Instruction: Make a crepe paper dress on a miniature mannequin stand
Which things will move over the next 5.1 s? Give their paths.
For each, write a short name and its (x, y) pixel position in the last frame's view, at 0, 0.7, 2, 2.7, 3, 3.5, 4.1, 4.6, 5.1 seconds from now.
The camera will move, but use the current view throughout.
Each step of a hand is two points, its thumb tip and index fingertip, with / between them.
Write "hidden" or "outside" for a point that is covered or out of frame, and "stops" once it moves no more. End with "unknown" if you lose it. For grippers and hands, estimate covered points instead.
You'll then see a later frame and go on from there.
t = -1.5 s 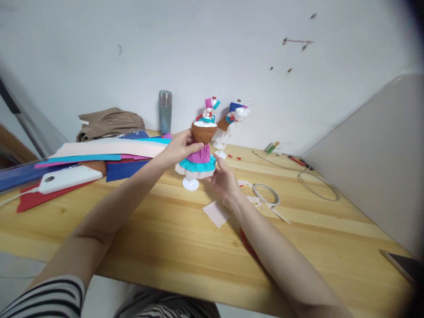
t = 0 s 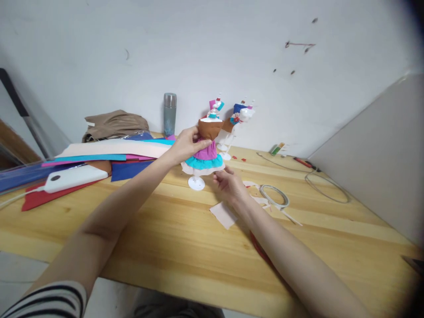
miniature mannequin with brown bodice and tiered paper skirt: (206, 153) (207, 153) (202, 155) (200, 151) (201, 155) (205, 156) (208, 160) (210, 162) (209, 163)
scissors with red and yellow handles: (255, 242) hidden (256, 224) (266, 227) (256, 223) (232, 213) (229, 204) stops
left hand: (212, 143)/(211, 136) (213, 144)/(212, 137) (210, 138)/(208, 143) (202, 136)/(207, 137) (205, 139)/(209, 142) (212, 139)/(212, 141) (217, 143)/(214, 148) (219, 145)/(216, 150) (220, 147)/(214, 151)
right hand: (214, 172)/(218, 165) (210, 170)/(212, 175) (274, 235)/(260, 221) (273, 240)/(265, 222) unknown

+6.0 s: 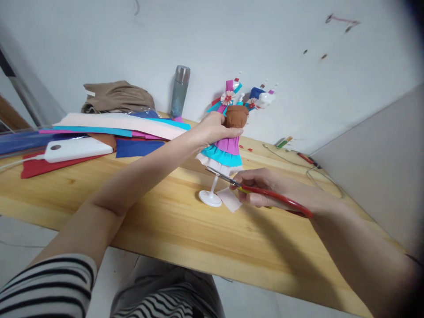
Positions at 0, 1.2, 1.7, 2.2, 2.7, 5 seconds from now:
miniature mannequin with brown bodice and tiered paper skirt: (227, 146) hidden (222, 134) (223, 131) (219, 135) (236, 120)
scissors with red and yellow handles: (246, 188) (248, 188) (273, 203) (284, 209) (259, 203) (254, 201)
right hand: (247, 200)/(243, 198) (235, 205)/(242, 198) (274, 223)/(261, 213) (276, 218)/(264, 202) (265, 201)/(260, 192) (235, 125)/(235, 119)

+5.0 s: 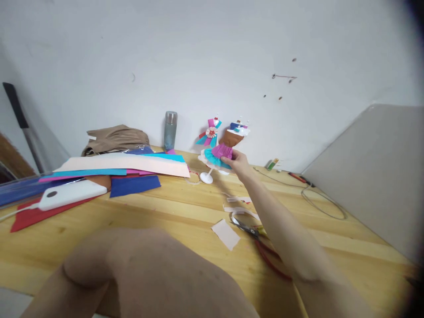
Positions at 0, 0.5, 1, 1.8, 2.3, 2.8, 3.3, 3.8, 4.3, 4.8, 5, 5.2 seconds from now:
right hand: (221, 157)/(221, 152) (220, 162)/(220, 152) (214, 163)/(215, 157) (229, 160)/(228, 161) (222, 160)/(222, 158) (222, 157)/(219, 158) (223, 161)/(221, 159) (222, 169)/(219, 160) (223, 170)/(220, 156) (223, 175)/(218, 162) (224, 175)/(222, 159) (226, 164)/(228, 153)

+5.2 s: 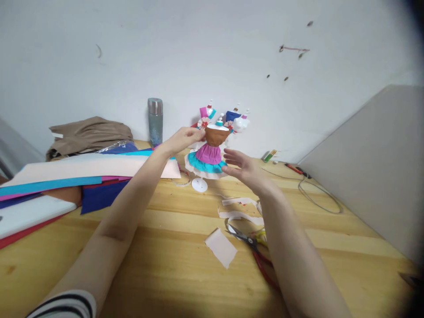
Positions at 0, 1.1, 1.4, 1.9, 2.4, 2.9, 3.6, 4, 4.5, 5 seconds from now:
miniature mannequin with brown bodice and tiered paper skirt: (212, 156) (215, 159) (214, 160) (211, 163) (213, 165) (212, 164) (212, 161) (212, 160) stops
right hand: (220, 167)/(222, 151) (220, 156)/(211, 168) (221, 156)/(219, 155) (216, 161)/(211, 156) (212, 158)/(207, 160) (216, 158)/(216, 150) (218, 157)/(215, 155) (215, 161)/(213, 157) (213, 164)/(217, 163) (208, 172)/(217, 174)

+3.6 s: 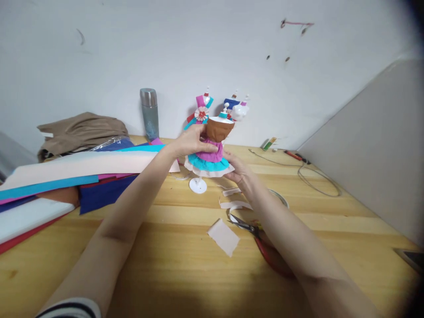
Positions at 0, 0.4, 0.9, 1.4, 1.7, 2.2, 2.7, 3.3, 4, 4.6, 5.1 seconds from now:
right hand: (217, 148)/(213, 146) (214, 153)/(212, 148) (212, 156)/(216, 154) (208, 164)/(216, 165) (212, 169)/(219, 169) (220, 177)/(225, 175) (209, 164)/(212, 149) (215, 172)/(227, 153) (181, 265)/(181, 267) (205, 192)/(207, 191) (199, 171)/(205, 178)

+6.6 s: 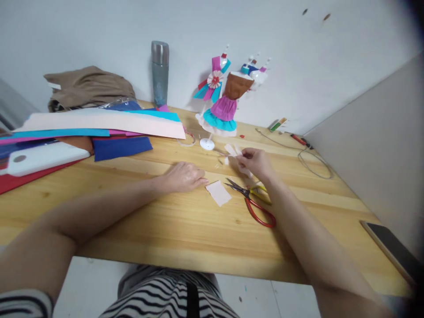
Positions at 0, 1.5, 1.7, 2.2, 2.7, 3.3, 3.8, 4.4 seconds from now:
narrow pale pink crepe paper strip: hidden (242, 164) (241, 163) (242, 161) (218, 179) (216, 167) (223, 162) (252, 159)
left hand: (206, 180)/(195, 181) (184, 146)/(182, 149) (182, 148)/(182, 149) (187, 148)/(187, 151) (209, 176)/(206, 179) (205, 163)/(200, 164) (200, 157)/(200, 152) (211, 181)/(210, 183)

